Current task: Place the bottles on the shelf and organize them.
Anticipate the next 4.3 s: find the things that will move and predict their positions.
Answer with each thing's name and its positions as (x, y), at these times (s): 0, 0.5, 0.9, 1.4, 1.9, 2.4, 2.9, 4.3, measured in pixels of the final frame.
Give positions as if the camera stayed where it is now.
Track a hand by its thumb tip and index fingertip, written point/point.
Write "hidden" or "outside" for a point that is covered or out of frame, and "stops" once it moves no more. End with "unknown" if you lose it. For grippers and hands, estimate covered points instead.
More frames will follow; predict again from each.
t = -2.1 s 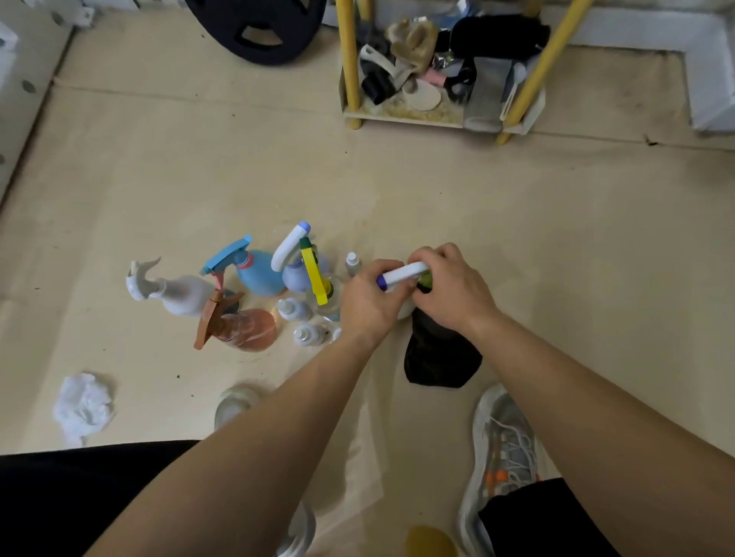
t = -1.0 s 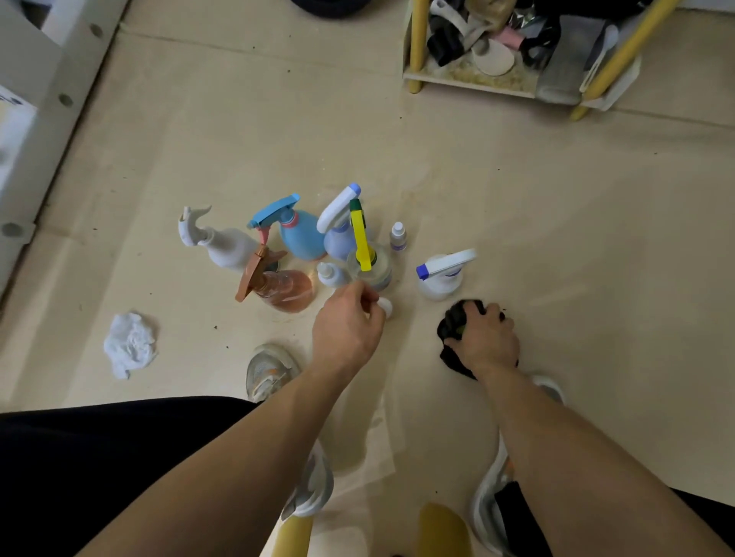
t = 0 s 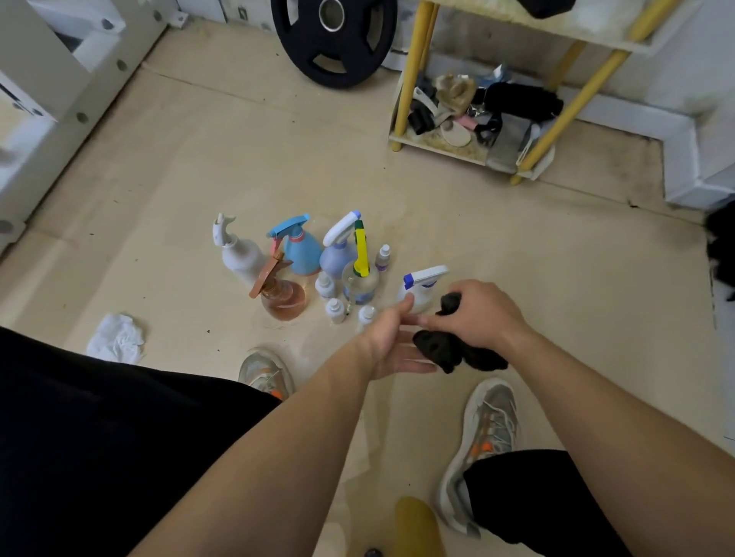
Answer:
white spray bottle with dark blue nozzle: (419, 289) (409, 292) (409, 289) (415, 291) (490, 218) (612, 3) hidden outside
black and green cloth: (457, 345) (416, 313) (410, 311) (417, 313) (523, 254) outside hidden outside
small white bottle: (366, 316) (366, 316) (370, 308) (367, 312) (448, 249) (562, 13) hidden outside
small white bottle: (335, 309) hidden hidden hidden (407, 269) (498, 52) hidden hidden
left hand: (419, 302)/(434, 327) (372, 316)/(353, 298) (375, 311)/(363, 300) (362, 309)/(354, 304) (445, 224)/(436, 211) outside unknown
right hand: (423, 319)/(452, 318) (426, 298)/(417, 276) (418, 293)/(419, 277) (427, 293)/(429, 279) (530, 208)/(523, 193) outside unknown

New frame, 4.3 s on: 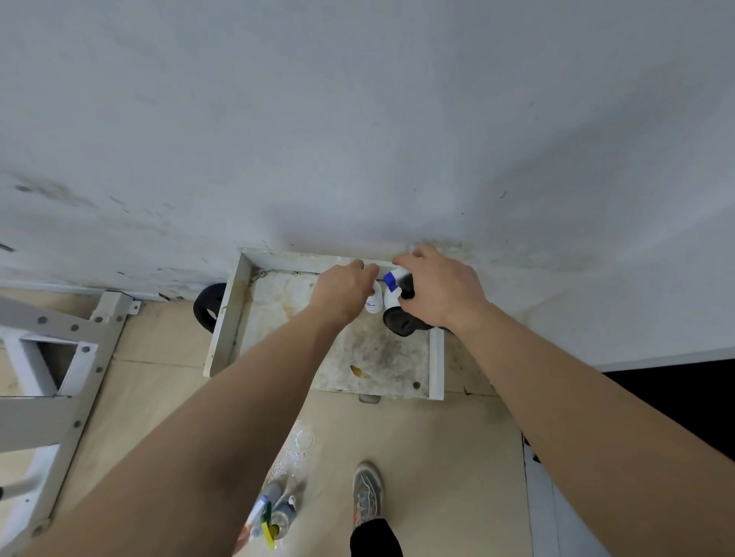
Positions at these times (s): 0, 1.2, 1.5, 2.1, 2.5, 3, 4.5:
black and green cloth: (408, 320) (298, 545) outside outside outside outside outside
clear spray bottle with yellow trigger: (278, 521) (278, 521) (278, 521) (278, 521) (279, 519) (279, 523) (277, 537)
left hand: (359, 286)/(362, 275) (203, 459)/(203, 424) outside outside (225, 551)/(223, 541) (230, 553)/(230, 535) outside
right hand: (403, 292)/(396, 259) (282, 502)/(281, 515) outside outside/(280, 533) (264, 553)/(266, 536) (265, 553)/(267, 536) outside/(265, 552)

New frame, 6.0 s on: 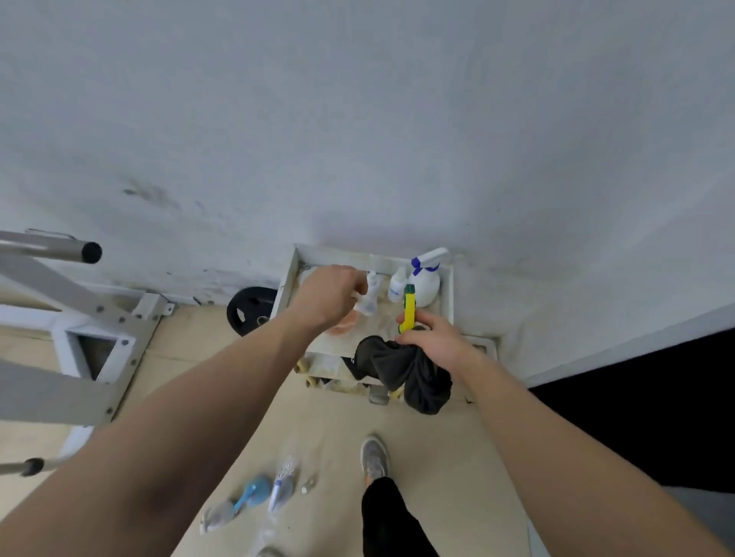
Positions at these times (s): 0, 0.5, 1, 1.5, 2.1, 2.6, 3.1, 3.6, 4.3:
black and green cloth: (404, 370) (405, 347) (402, 330) (406, 337) (396, 390) (294, 514) (318, 521) (315, 516) (291, 514)
orange spray bottle: (343, 323) (347, 316) (343, 316) (334, 300) stops
clear spray bottle with yellow trigger: (407, 320) (396, 308) (398, 296) (404, 302) (403, 313) stops
lavender spray bottle: (281, 488) (281, 488) (281, 488) (281, 488) (281, 488) (281, 488) (281, 488) (284, 489) (264, 508)
tiny bottle with purple label: (309, 485) (309, 485) (309, 485) (309, 485) (309, 485) (309, 485) (309, 485) (305, 490) (278, 494)
left hand: (350, 293)/(361, 289) (345, 310)/(351, 297) (345, 288)/(350, 286) (362, 296)/(365, 300) (352, 341)/(355, 338) (224, 515)/(226, 512) (278, 505)/(260, 495) (276, 500)/(272, 497) (257, 510)/(253, 510)
right hand: (395, 339)/(393, 324) (392, 321)/(388, 311) (389, 303)/(386, 288) (396, 309)/(399, 287) (383, 361)/(384, 362) (261, 483)/(288, 491) (303, 508)/(304, 485) (299, 499)/(299, 491) (270, 501)/(268, 492)

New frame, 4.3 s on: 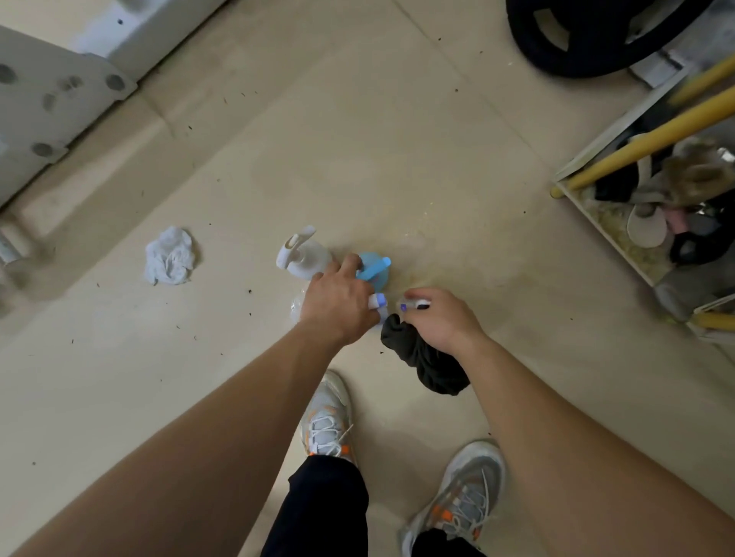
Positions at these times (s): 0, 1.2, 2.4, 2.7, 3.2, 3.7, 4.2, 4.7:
black and green cloth: (425, 357) hidden hidden hidden hidden hidden hidden (376, 333)

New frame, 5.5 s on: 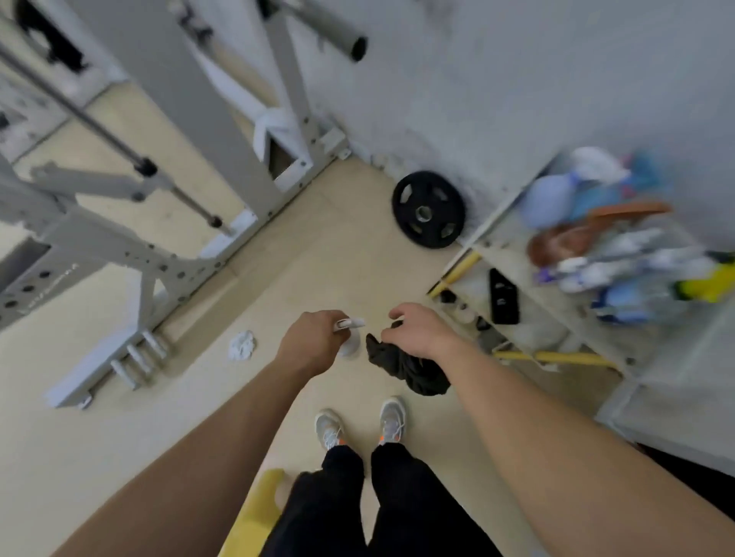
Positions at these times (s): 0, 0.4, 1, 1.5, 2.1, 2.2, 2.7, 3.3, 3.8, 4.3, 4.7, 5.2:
black and green cloth: (407, 365) (512, 350) (528, 282) (553, 288) (723, 446) outside outside outside outside outside outside outside
white spray bottle with white trigger: (348, 336) (495, 259) (557, 215) (555, 207) (561, 214) stops
left hand: (344, 329)/(347, 335) (513, 230)/(505, 240) (585, 184)/(576, 188) (575, 205)/(552, 187) outside/(704, 421) outside outside outside outside outside outside outside
right hand: (381, 331)/(389, 312) (499, 303)/(505, 267) (534, 233)/(556, 219) (569, 245)/(565, 247) outside/(717, 395) outside outside outside outside outside outside outside

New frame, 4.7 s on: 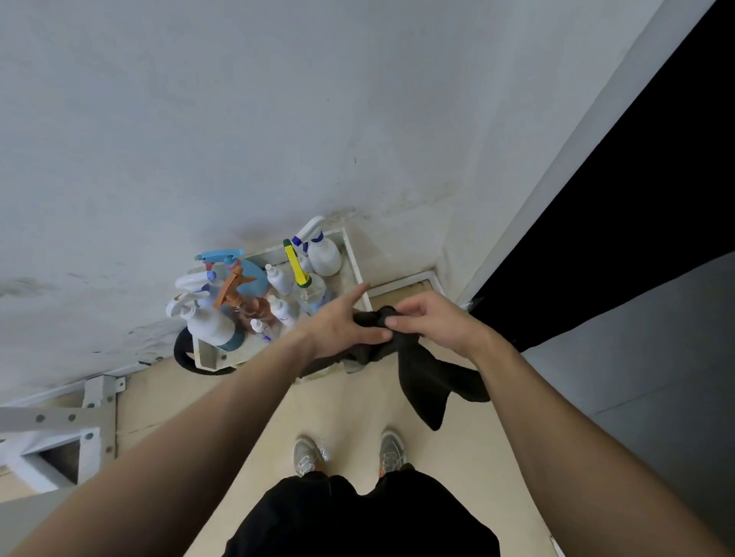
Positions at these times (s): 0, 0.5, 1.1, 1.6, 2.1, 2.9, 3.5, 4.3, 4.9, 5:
black and green cloth: (420, 365) (371, 327) (398, 355) (379, 352) (393, 363) (393, 363) (372, 317) (365, 290) (335, 290) (334, 285)
left hand: (390, 333)/(378, 294) (386, 299)/(384, 306) (360, 331)/(357, 311) (369, 327)/(380, 314) (362, 361)/(371, 330) (380, 340)/(387, 342) (364, 360)/(361, 330) (361, 321)/(351, 301) (308, 334)/(307, 332) (286, 337)/(288, 340)
right hand: (387, 322)/(386, 330) (415, 351)/(426, 358) (404, 322)/(397, 323) (376, 326)/(372, 328) (400, 337)/(374, 330) (378, 334)/(382, 341) (388, 296)/(370, 285) (398, 286)/(396, 280) (340, 294)/(339, 289) (324, 300)/(321, 300)

